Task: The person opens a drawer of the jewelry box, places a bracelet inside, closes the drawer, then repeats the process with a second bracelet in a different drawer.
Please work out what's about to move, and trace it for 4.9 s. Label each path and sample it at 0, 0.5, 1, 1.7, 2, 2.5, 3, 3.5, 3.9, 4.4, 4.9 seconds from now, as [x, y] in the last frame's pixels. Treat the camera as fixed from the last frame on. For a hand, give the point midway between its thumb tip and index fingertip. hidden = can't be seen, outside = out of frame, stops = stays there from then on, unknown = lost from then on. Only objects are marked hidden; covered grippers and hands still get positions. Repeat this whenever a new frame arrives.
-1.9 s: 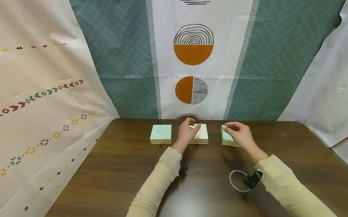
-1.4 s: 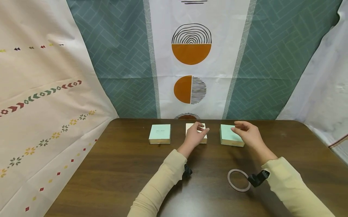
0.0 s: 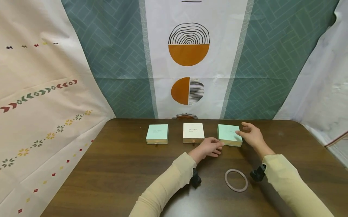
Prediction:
left hand: [222, 144] [229, 147] [233, 149] [234, 147] [234, 147] [234, 146] [234, 147] [234, 147] [234, 147] stops

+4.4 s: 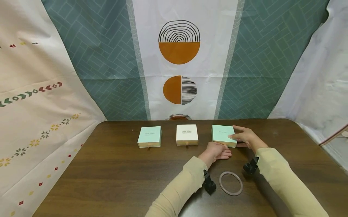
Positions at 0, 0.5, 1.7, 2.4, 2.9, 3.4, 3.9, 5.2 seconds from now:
left hand: [228, 148] [228, 149] [228, 152] [228, 153] [228, 154] [228, 155] stops

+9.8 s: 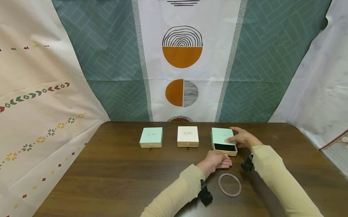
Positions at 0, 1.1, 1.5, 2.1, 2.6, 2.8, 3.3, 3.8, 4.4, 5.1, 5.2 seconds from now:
left hand: [229, 158] [229, 160] [229, 161] [229, 162] [229, 162] [230, 162] [230, 163] [231, 164] [231, 166] stops

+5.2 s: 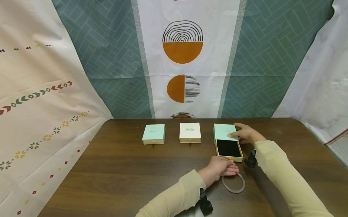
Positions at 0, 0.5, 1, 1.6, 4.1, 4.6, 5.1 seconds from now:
left hand: [234, 164] [234, 165] [231, 163] [226, 162] unknown

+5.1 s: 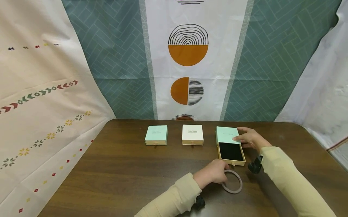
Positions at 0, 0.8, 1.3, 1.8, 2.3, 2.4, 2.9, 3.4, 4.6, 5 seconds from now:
pale pink bangle bracelet: [231, 181] [234, 186] [235, 187] [233, 186] [234, 186] [234, 185] [234, 176] [236, 170] [232, 158] [230, 154]
left hand: [226, 177] [228, 179] [228, 180] [227, 179] [228, 178] [228, 177] [226, 169] [229, 163] [225, 152] [223, 150]

